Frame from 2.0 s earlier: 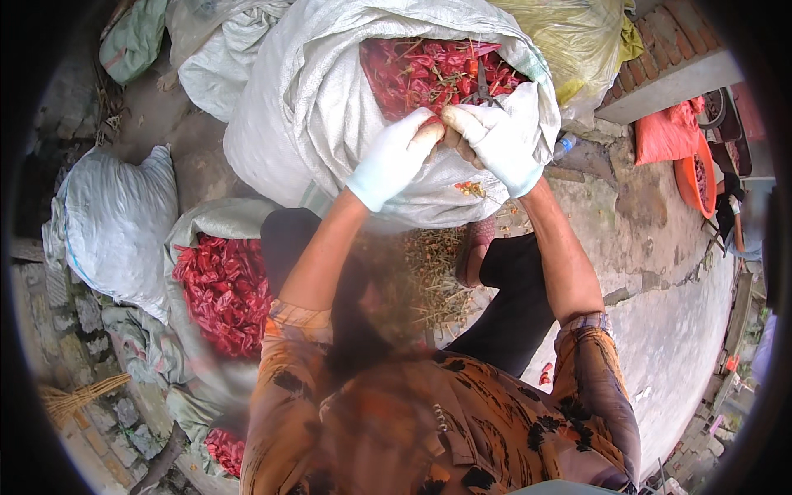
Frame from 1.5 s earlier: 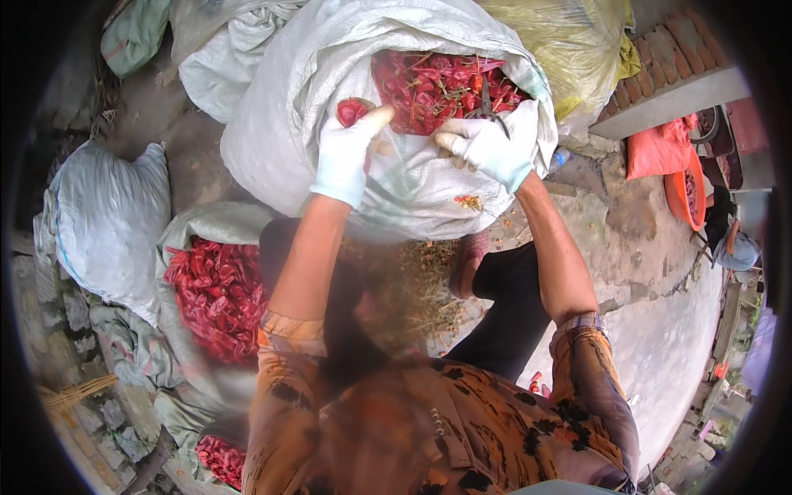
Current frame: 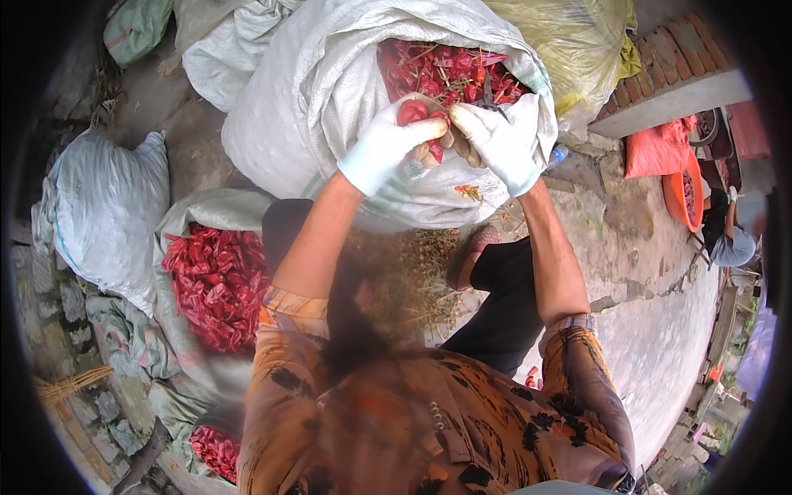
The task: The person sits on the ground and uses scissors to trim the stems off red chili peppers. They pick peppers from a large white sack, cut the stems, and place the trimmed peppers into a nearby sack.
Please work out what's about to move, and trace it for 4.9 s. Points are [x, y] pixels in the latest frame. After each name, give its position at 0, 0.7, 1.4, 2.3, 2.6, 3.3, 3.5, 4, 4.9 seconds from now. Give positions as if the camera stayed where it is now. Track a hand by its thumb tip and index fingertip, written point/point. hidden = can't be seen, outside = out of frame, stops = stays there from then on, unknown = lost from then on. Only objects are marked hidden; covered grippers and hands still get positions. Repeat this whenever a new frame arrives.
handful of red chili peppers: [417, 120] [415, 127] [399, 136] [355, 108] [354, 101] [420, 117] [429, 122] [410, 112] [389, 102]
left hand: [443, 124]/[445, 117] [442, 133]/[440, 134] [419, 124]/[421, 134] [381, 87]/[380, 98] [379, 89]/[386, 95] [438, 120]/[430, 106] [444, 126]/[437, 111] [438, 113]/[444, 106] [415, 103]/[415, 91]
right hand: [454, 114]/[449, 133] [445, 122]/[444, 145] [433, 130]/[435, 144] [419, 194]/[436, 217] [426, 103]/[420, 85] [445, 107]/[449, 109] [452, 113]/[448, 131] [472, 101]/[475, 139] [466, 85]/[469, 81]

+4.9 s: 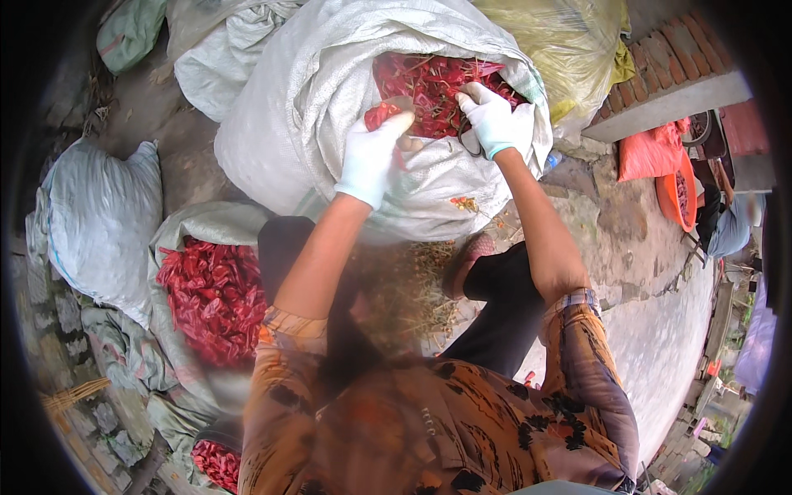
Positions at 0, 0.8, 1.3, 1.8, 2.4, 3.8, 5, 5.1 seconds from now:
handful of red chili peppers: [381, 116] [410, 127] [409, 135] [411, 147] [380, 128] [411, 143] [411, 160] [415, 161]
left hand: [408, 118]/[407, 105] [428, 130]/[420, 116] [432, 135]/[437, 127] [417, 134]/[427, 143] [397, 117]/[405, 120] [434, 145]/[431, 138] [437, 170]/[432, 155] [441, 168]/[436, 153]
right hand: [458, 95]/[461, 91] [441, 117]/[436, 109] [455, 114]/[441, 112] [456, 120]/[443, 118] [448, 93]/[450, 79] [439, 131]/[432, 125] [443, 149]/[442, 175] [452, 147]/[446, 172]

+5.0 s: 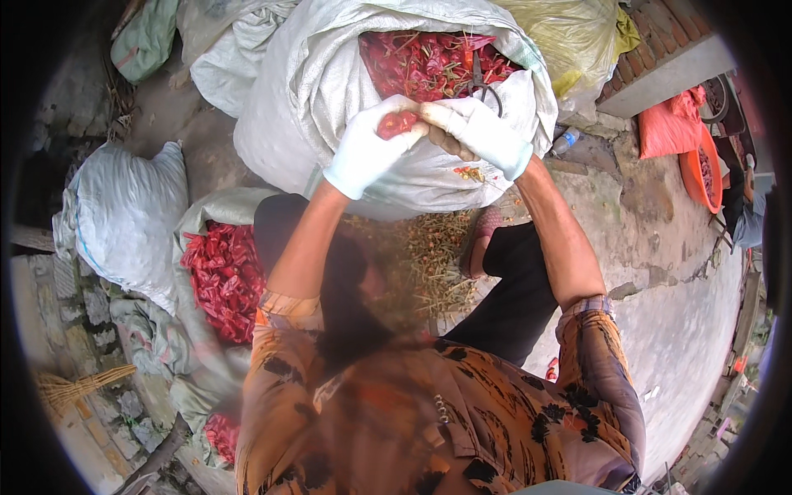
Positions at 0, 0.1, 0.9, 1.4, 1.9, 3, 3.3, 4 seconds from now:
handful of red chili peppers: [397, 123] [399, 122] [263, 259] hidden hidden hidden hidden hidden
left hand: [423, 131]/[419, 118] [426, 127]/[422, 114] [261, 251]/[265, 244] [341, 277]/[341, 275] [355, 64]/[362, 49] [404, 80]/[404, 73] [421, 97]/[414, 86] [422, 104]/[427, 111]
right hand: [423, 108]/[429, 135] [430, 104]/[430, 130] [441, 101]/[439, 101] [432, 72]/[440, 63] [435, 71]/[430, 65] [420, 85]/[417, 80] [423, 81]/[419, 73] [438, 76]/[428, 81]

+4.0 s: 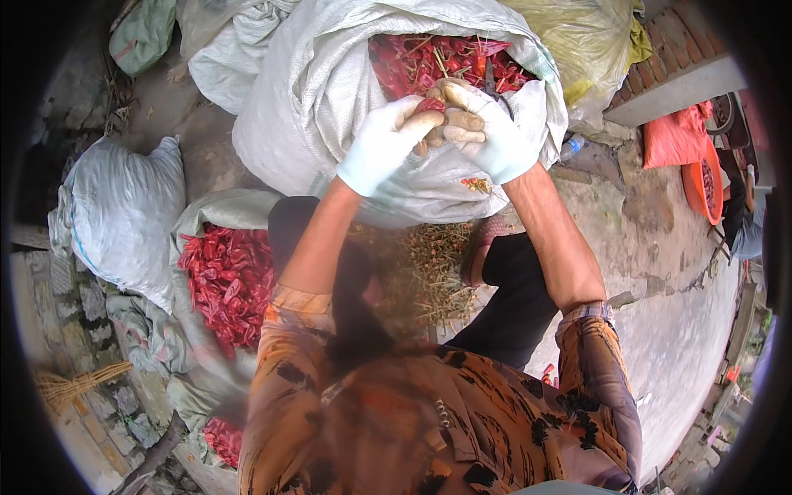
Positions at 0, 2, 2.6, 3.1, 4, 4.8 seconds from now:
small bunch of red chili peppers: [429, 108] [432, 101] [372, 95] [382, 102] [419, 111] [353, 93]
left hand: [436, 116]/[440, 124] [447, 104]/[441, 123] [399, 90]/[400, 89] [404, 88]/[416, 92] [445, 103]/[451, 98] [378, 81]/[375, 81]
right hand: [454, 88]/[444, 93] [465, 89]/[462, 90] [455, 124]/[459, 125] [466, 88]/[472, 74] [447, 98]/[446, 91] [441, 170]/[437, 160]

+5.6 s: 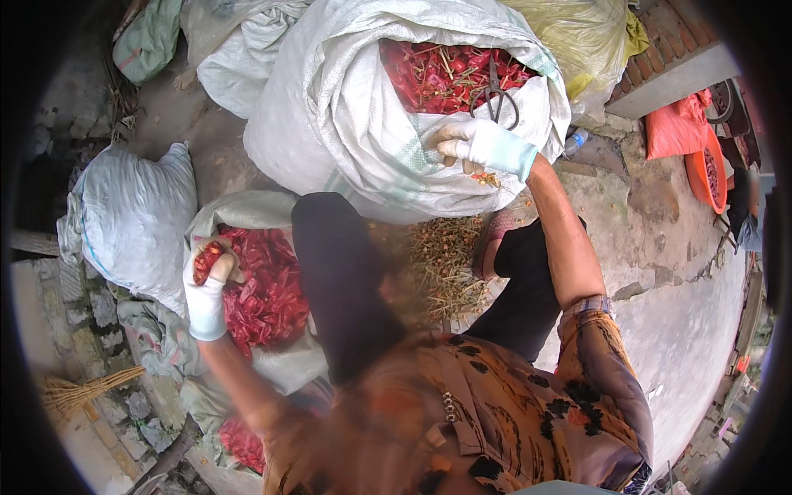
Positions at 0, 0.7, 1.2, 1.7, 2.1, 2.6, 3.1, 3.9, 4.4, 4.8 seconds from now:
left hand: [229, 260]/[222, 240] outside/[444, 475] [413, 319]/[410, 303] [403, 319]/[401, 305] [401, 318]/[401, 304] [409, 297]/[410, 279] [388, 190]/[388, 157] [417, 114]/[431, 115] [402, 84]/[408, 78] [409, 89]/[411, 80]
right hand: [441, 149]/[433, 148] [436, 148]/[425, 143] [441, 150]/[432, 147] [439, 150]/[430, 146] [439, 153]/[428, 145] [443, 153]/[434, 147] [426, 154]/[420, 151] [463, 150]/[469, 162] [467, 97]/[470, 89] [470, 92]/[471, 89]

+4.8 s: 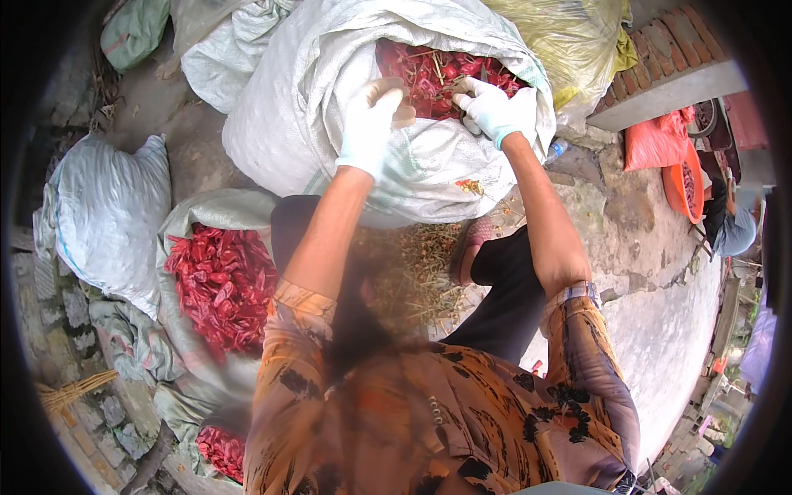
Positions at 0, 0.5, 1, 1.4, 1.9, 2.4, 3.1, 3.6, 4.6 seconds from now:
black metal scissors: [481, 97] [481, 97] [481, 97] [481, 97] [482, 100] [519, 220] [509, 376] [499, 380] [473, 119]
single red chili pepper: hidden [435, 106] [444, 135] [424, 123] [408, 114] [446, 164] [454, 284] [455, 303] hidden
left hand: [397, 93]/[399, 83] [447, 113]/[441, 104] [451, 135]/[457, 138] [440, 124]/[444, 122] [420, 115]/[421, 112] [451, 167]/[456, 169] [456, 290]/[463, 284] [458, 309]/[459, 312] [409, 86]/[394, 49]
right hand: [455, 99]/[456, 95] [453, 95]/[448, 93] [466, 106]/[457, 107] [465, 152]/[470, 155] [473, 116]/[495, 108] [484, 220]/[487, 190] [476, 330]/[489, 296] [470, 344]/[479, 328] [473, 135]/[475, 113]

